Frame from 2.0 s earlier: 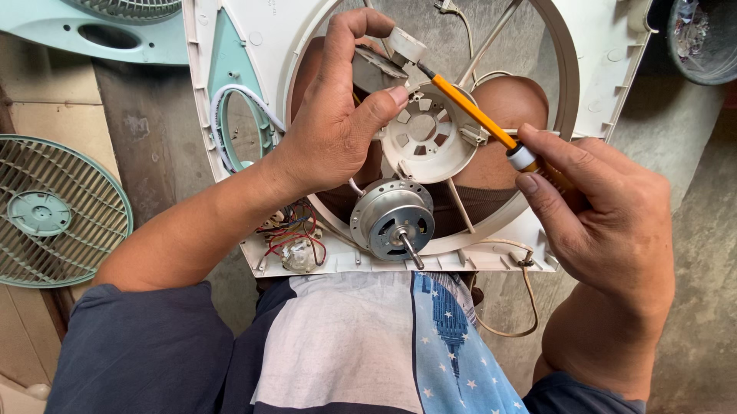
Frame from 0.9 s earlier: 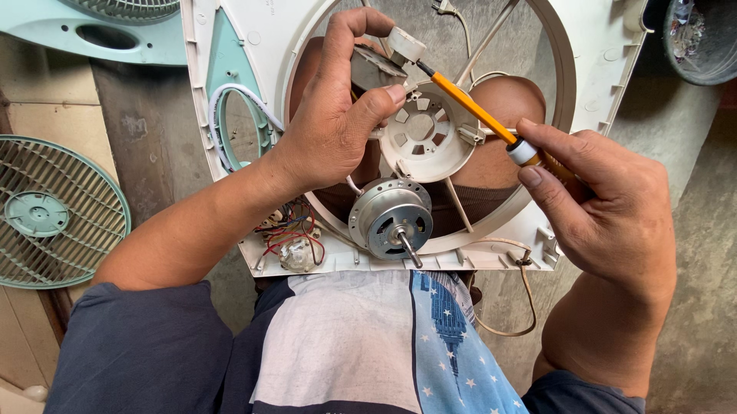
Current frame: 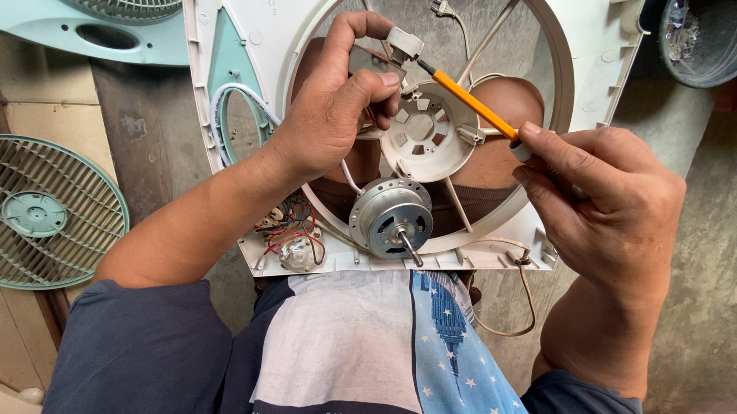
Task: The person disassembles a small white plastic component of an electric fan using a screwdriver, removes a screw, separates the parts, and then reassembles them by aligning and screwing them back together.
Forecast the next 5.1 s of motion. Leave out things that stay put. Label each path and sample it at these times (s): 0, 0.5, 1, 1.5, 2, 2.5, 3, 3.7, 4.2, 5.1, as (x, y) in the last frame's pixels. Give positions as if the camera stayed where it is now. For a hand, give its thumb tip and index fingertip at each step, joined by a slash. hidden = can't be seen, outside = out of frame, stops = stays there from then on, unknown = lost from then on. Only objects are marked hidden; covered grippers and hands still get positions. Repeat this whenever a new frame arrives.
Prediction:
orange screwdriver: (507, 130) (506, 131) (504, 132) (508, 126) (510, 125) (503, 126) (484, 130) (479, 126) (473, 121) (532, 105)
small gray motor with white plastic knob: (383, 62) (386, 62) (385, 64) (383, 62) (381, 61) (374, 61) (363, 58) (364, 58) (360, 53) (361, 49)
left hand: (386, 78)/(391, 36) (389, 81)/(392, 37) (397, 88)/(392, 35) (394, 89)/(389, 36) (391, 83)/(389, 32) (380, 77)/(383, 32) (371, 47)/(373, 33) (376, 43)/(374, 39) (368, 42)/(367, 41) (350, 26)/(359, 30)
right hand: (511, 166)/(526, 123) (509, 165)/(522, 124) (521, 166)/(542, 139) (521, 162)/(550, 139) (528, 154)/(550, 140) (522, 152)/(547, 138) (504, 161)/(520, 142) (506, 159)/(526, 146) (500, 142)/(527, 152) (526, 126)/(560, 108)

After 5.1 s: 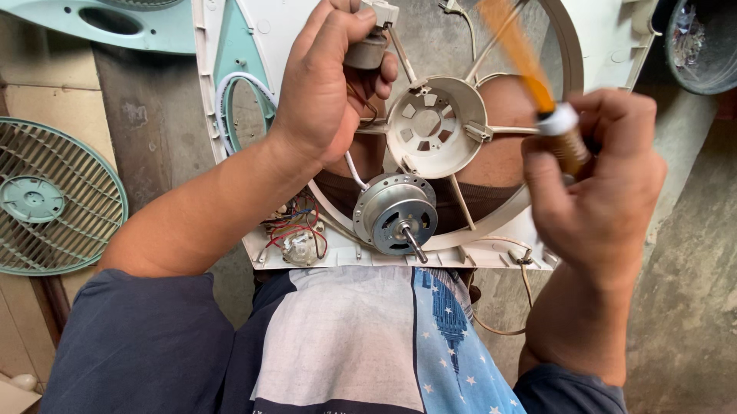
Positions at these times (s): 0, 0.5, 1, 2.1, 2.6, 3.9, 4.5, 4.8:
orange screwdriver: (545, 101) (488, 18) (473, 19) (504, 34) (487, 61) (533, 126) (525, 129) (523, 126)
small gray motor with white plastic knob: (370, 40) (403, 74) (403, 78) (406, 75) (387, 63) (391, 83) stops
left hand: (359, 16)/(368, 21) (381, 48)/(395, 42) (391, 58)/(398, 63) (396, 57)/(393, 26) (383, 53)/(404, 39) (391, 46)/(418, 65) (390, 53)/(405, 71) (390, 50)/(404, 69)
right hand: (538, 123)/(572, 105) (429, 60)/(431, 32) (433, 64)/(424, 60) (434, 71)/(460, 80) (480, 100)/(479, 88) (556, 164)/(570, 130) (535, 158)/(566, 141) (545, 149)/(578, 134)

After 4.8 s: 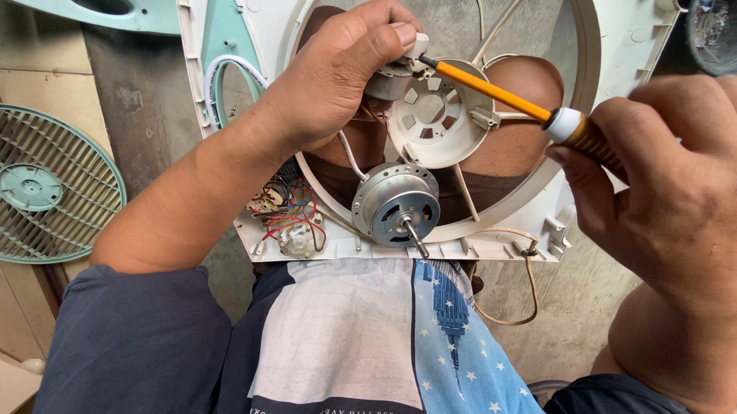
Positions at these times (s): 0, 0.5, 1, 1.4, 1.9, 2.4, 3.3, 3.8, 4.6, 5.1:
orange screwdriver: (542, 115) (542, 111) (552, 109) (546, 108) (557, 111) (596, 92) (517, 49) (514, 46) (523, 50) (529, 54)
small gray motor with white plastic knob: (395, 70) (395, 72) (400, 74) (397, 73) (404, 80) (406, 69) (418, 69) (425, 69) (433, 71) (435, 73)
left hand: (400, 29)/(415, 51) (394, 29)/(412, 57) (406, 35)/(415, 60) (406, 33)/(416, 55) (414, 39)/(420, 65) (401, 32)/(416, 56) (396, 64)/(426, 34) (420, 108)/outside (429, 113)/(417, 8) (434, 115)/(415, 16)
right hand: (565, 141)/(603, 125) (552, 145)/(586, 118) (580, 144)/(612, 119) (589, 143)/(611, 134) (615, 131)/(614, 129) (528, 104)/(549, 105) (455, 62)/(454, 62) (459, 65)/(454, 31) (469, 70)/(463, 47) (472, 79)/(468, 49)

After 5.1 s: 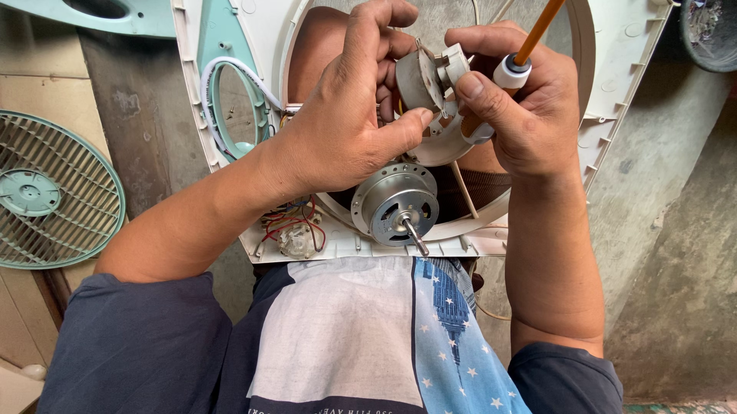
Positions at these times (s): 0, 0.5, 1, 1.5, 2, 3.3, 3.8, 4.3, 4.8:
orange screwdriver: (521, 56) (522, 61) (517, 66) (517, 67) (513, 68) (530, 119) (531, 113) (541, 102) (541, 96)
small gray motor with white plastic knob: (428, 76) (432, 76) (436, 78) (442, 79) (445, 84) (398, 37) (404, 38) (414, 66) (402, 48)
left hand: (428, 117)/(407, 20) (423, 117)/(409, 18) (427, 121)/(420, 37) (427, 124)/(425, 41) (437, 130)/(421, 39) (378, 44)/(407, 16) (390, 63)/(408, 7) (405, 95)/(424, 16) (401, 71)/(410, 8)
right hand: (464, 81)/(460, 51) (464, 89)/(471, 43) (466, 89)/(472, 49) (459, 97)/(474, 52) (463, 94)/(467, 56) (541, 161)/(546, 104) (536, 151)/(547, 97) (528, 126)/(556, 96) (534, 120)/(560, 102)

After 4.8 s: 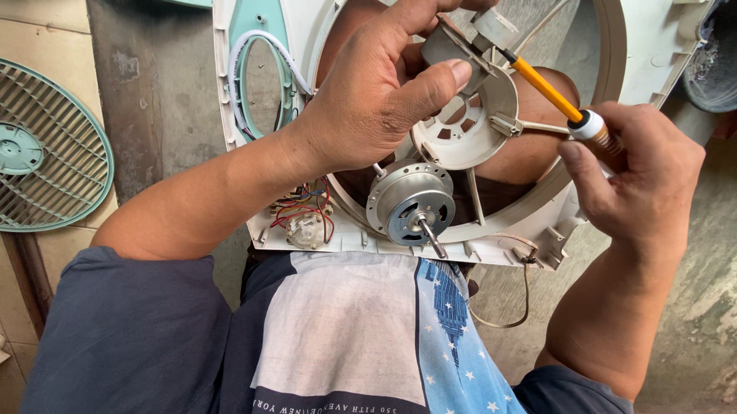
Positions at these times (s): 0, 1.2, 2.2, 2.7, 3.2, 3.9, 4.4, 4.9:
orange screwdriver: (575, 115) (571, 113) (566, 120) (552, 146) (514, 155) (497, 146) (489, 143) (495, 149)
left hand: (462, 72)/(478, 10) (456, 68)/(472, 34) (460, 67)/(459, 44) (467, 85)/(472, 3) (470, 73)/outside (471, 77)/(464, 4) (472, 76)/(458, 15) (472, 76)/(458, 13)
right hand: (564, 138)/(593, 123) (579, 145)/(600, 128) (572, 156)/(594, 139) (556, 184)/(576, 149) (514, 201)/(533, 161) (493, 188)/(514, 146) (484, 197)/(503, 141) (496, 202)/(514, 148)

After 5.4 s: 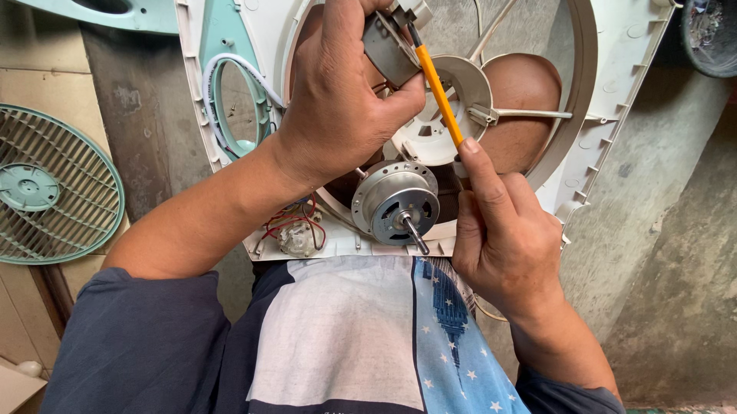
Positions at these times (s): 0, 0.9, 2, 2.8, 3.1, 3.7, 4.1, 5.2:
orange screwdriver: (458, 140) (456, 139) (458, 137) (452, 129) (563, 122) (521, 21) (500, 21) (524, 104)
small gray motor with white plastic knob: (395, 43) (389, 47) (392, 40) (382, 38) (389, 28) (406, 37) (409, 47) (383, 43)
left hand: (419, 75)/(385, 12) (421, 75)/(388, 17) (418, 73)/(383, 7) (419, 71)/(387, 4) (368, 17)/(387, 11) (398, 54)/(414, 16) (421, 59)/(428, 6) (374, 14)/(384, 19)
right hand: (468, 190)/(470, 140) (468, 188)/(471, 139) (466, 185)/(471, 137) (465, 181)/(466, 133) (515, 154)/(526, 127) (447, 38)/(441, 35) (455, 39)/(444, 41) (519, 133)/(539, 94)

